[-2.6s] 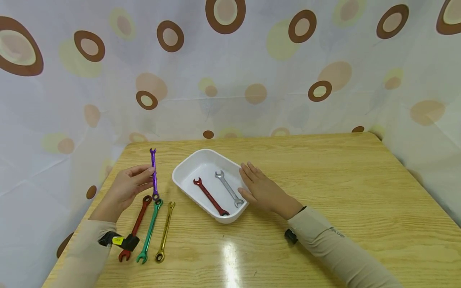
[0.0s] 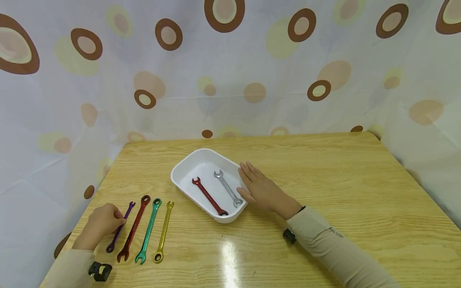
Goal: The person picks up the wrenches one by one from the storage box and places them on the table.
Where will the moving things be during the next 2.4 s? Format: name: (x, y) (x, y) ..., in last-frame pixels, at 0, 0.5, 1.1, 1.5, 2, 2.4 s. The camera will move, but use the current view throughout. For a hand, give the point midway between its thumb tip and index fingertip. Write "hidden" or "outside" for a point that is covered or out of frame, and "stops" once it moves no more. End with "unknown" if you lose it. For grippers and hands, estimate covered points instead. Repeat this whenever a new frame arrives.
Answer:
left hand: (133, 217) (133, 217) (133, 219) (141, 208) (191, 175) (217, 174)

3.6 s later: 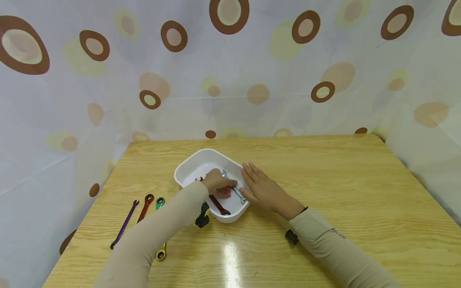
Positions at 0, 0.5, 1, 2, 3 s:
silver open-end wrench: hidden (234, 188) (232, 188) (223, 178) (148, 180)

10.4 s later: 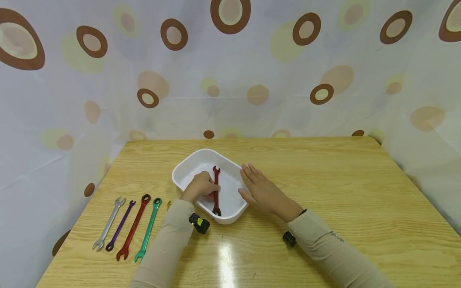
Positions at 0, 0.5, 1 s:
short red combination wrench: (217, 190) (216, 189) (207, 172)
left hand: (222, 186) (222, 184) (214, 168)

